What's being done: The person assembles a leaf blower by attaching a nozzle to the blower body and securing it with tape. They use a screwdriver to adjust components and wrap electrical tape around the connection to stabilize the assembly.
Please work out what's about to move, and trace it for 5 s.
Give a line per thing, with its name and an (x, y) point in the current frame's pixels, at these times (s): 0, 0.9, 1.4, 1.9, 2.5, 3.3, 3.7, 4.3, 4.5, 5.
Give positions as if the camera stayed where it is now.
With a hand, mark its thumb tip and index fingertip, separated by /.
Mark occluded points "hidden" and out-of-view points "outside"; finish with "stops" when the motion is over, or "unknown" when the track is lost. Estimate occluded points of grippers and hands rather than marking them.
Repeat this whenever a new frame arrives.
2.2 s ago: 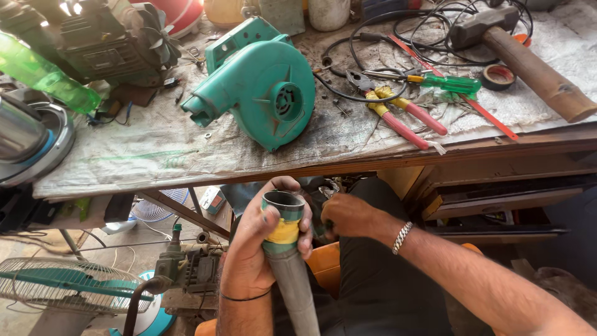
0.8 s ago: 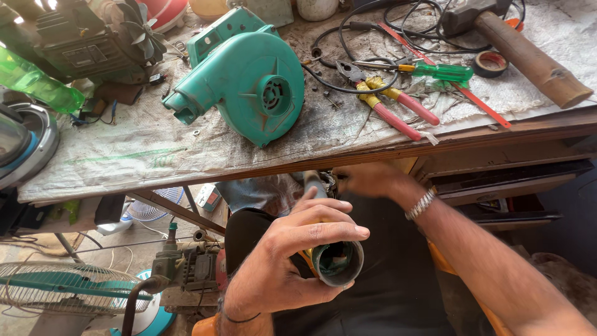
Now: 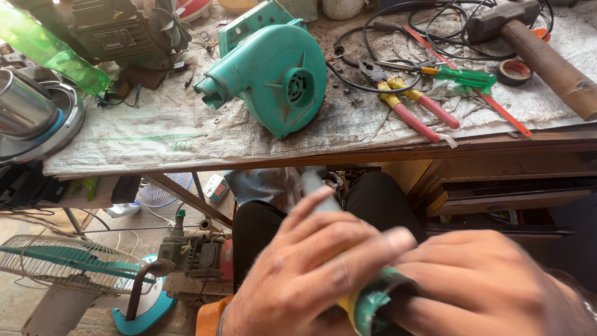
gray blower nozzle with yellow and green tape: (343, 250) (330, 213) (332, 220) (329, 226) (324, 224) (328, 225) (328, 236) (331, 243) (332, 237) (326, 240)
left hand: (364, 304)/(399, 246) (375, 286)/(394, 272) (370, 271)/(383, 244) (354, 236)/(351, 198) (368, 250)/(354, 214) (378, 248)/(357, 216) (373, 250)/(355, 215) (381, 260)/(352, 209) (369, 252)/(351, 197) (363, 247)/(335, 207)
right hand: (415, 333)/(403, 300) (408, 323)/(400, 272) (395, 318)/(391, 294) (366, 275)/(349, 253) (371, 283)/(368, 255) (368, 319)/(361, 294) (373, 312)/(362, 304) (381, 257)/(378, 254) (378, 263)/(377, 244) (382, 264)/(383, 244)

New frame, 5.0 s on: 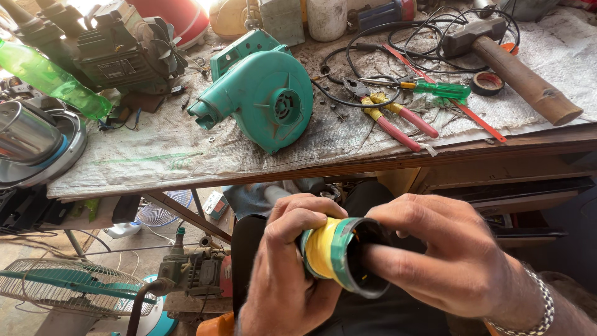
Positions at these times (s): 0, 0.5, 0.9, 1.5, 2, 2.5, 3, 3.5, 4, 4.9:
gray blower nozzle with yellow and green tape: (315, 248) (212, 175) (245, 214) (381, 161) (411, 154) (449, 128) (458, 121) (443, 108) (423, 101) (402, 71)
teal leaf blower body: (259, 93) (259, 93) (259, 93) (259, 93) (260, 96) (246, 87) (264, 82) (280, 91) (284, 93) (275, 96)
left hand: (353, 254)/(321, 215) (241, 169)/(198, 137) (279, 186)/(225, 153) (152, 98)/(147, 84) (238, 65)/(240, 47) (207, 61)/(217, 61) (221, 74)/(221, 66) (259, 103)/(206, 83) (299, 97)/(304, 35) (299, 92)/(292, 45)
right hand: (370, 269)/(369, 249) (350, 226)/(359, 168) (318, 242)/(309, 181) (390, 152)/(363, 127) (436, 125)/(375, 126) (483, 107)/(419, 101) (473, 102)/(437, 88) (418, 129)/(429, 80) (385, 119)/(395, 65) (335, 95)/(349, 34)

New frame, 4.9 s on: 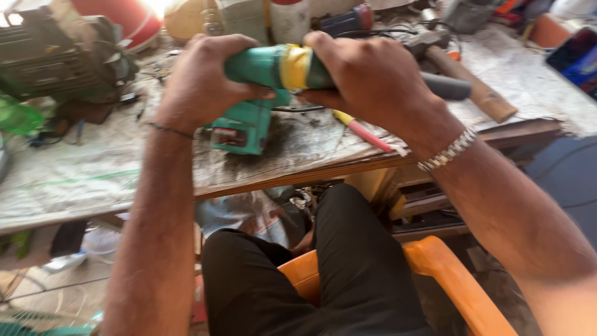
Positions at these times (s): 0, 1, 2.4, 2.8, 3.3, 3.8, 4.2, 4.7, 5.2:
gray blower nozzle with yellow and green tape: (368, 77) (351, 62) (380, 118) (396, 71) (398, 54) (397, 69) (398, 69) (388, 78) (393, 113)
teal leaf blower body: (244, 103) (236, 99) (239, 129) (234, 130) (238, 121) (231, 128) (224, 123) (225, 126) (256, 121)
left hand: (267, 98)/(258, 50) (255, 98)/(253, 46) (274, 116)/(270, 103) (269, 111)/(262, 96) (275, 99)/(267, 82) (269, 101)/(266, 91) (284, 112)/(274, 98) (270, 109)/(265, 95) (274, 110)/(270, 86)
right hand: (305, 101)/(316, 41) (295, 88)/(295, 54) (319, 144)/(326, 126) (319, 117)/(320, 94) (318, 74)/(318, 62) (319, 109)/(325, 96) (318, 134)/(321, 113) (298, 104)/(309, 88) (328, 136)/(334, 124)

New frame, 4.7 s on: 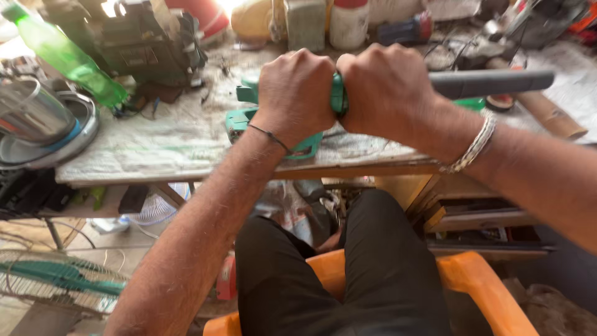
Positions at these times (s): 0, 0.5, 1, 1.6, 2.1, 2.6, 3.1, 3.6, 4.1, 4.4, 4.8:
gray blower nozzle with yellow and green tape: (443, 86) (444, 121) (461, 85) (460, 79) (454, 72) (442, 87) (441, 88) (417, 116) (417, 96) (410, 89) (431, 96)
teal leaf blower body: (278, 117) (306, 115) (301, 114) (295, 117) (299, 110) (297, 111) (296, 109) (287, 107) (281, 101) (283, 98) (296, 102)
left hand: (320, 106)/(317, 92) (324, 107)/(323, 84) (313, 102)/(305, 79) (318, 103)/(308, 85) (319, 98)/(306, 79) (321, 100)/(315, 79) (323, 100)/(314, 76) (315, 108)/(314, 81) (310, 103)/(309, 68) (307, 100)/(303, 66) (323, 99)/(319, 65)
right hand: (348, 103)/(361, 89) (373, 137)/(379, 127) (361, 120)/(379, 94) (371, 98)/(382, 86) (363, 115)/(368, 96) (364, 92)/(369, 77) (361, 108)/(364, 89) (340, 124)/(350, 106) (323, 108)/(337, 64) (347, 103)/(371, 67) (366, 114)/(392, 71)

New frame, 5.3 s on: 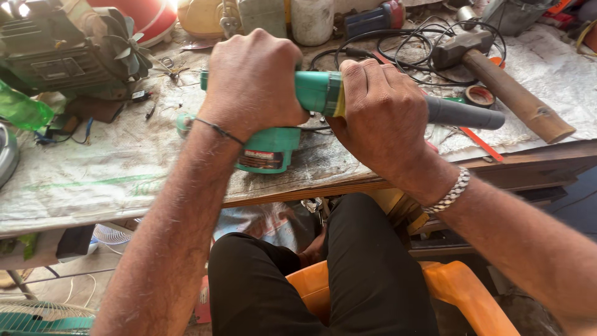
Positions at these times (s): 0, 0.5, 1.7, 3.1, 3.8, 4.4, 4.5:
gray blower nozzle with yellow and green tape: (424, 108) (427, 102) (409, 93) (365, 78) (401, 133) (405, 124) (404, 115)
teal leaf blower body: (261, 121) (260, 124) (256, 113) (251, 107) (252, 125) (266, 118) (263, 114)
roll of black electrical tape: (479, 96) (479, 96) hidden hidden hidden (471, 81) (460, 70)
left hand: (287, 104)/(285, 76) (290, 102)/(294, 84) (284, 104)/(276, 74) (285, 102)/(275, 63) (289, 123)/(292, 89) (311, 124)/(297, 84) (313, 120)/(301, 74)
right hand: (333, 108)/(347, 66) (342, 102)/(349, 90) (304, 137)/(311, 69) (341, 106)/(329, 37) (438, 94)/(435, 74) (469, 94)/(473, 71) (474, 88)/(482, 56)

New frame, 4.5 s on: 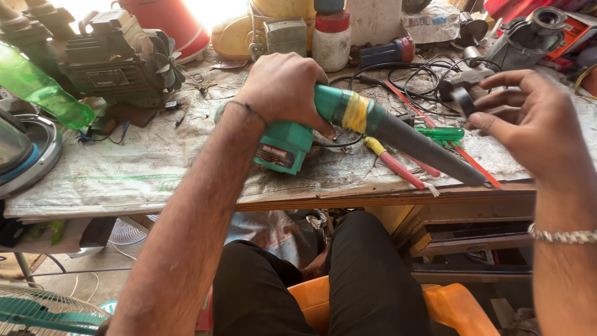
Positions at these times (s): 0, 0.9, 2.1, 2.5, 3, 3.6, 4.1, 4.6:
gray blower nozzle with yellow and green tape: (410, 140) (401, 131) (401, 131) (401, 131) (410, 138) (404, 105) (420, 123) (411, 117)
teal leaf blower body: (280, 129) (291, 107) (291, 107) (290, 113) (288, 120) (297, 119) (299, 121) (291, 119)
roll of black electrical tape: (465, 103) (369, 164) (449, 108) (448, 113) (446, 118) stops
left hand: (325, 138)/(317, 96) (358, 178)/(367, 147) (322, 144)/(295, 100) (316, 127)/(279, 119) (309, 124)/(306, 88) (326, 121)/(310, 83) (329, 122)/(316, 81) (329, 126)/(307, 87)
right hand: (477, 120)/(485, 91) (378, 191)/(368, 177) (443, 126)/(452, 111) (396, 133)/(405, 101) (355, 106)/(363, 81) (355, 116)/(364, 94) (358, 130)/(357, 108) (456, 125)/(444, 114)

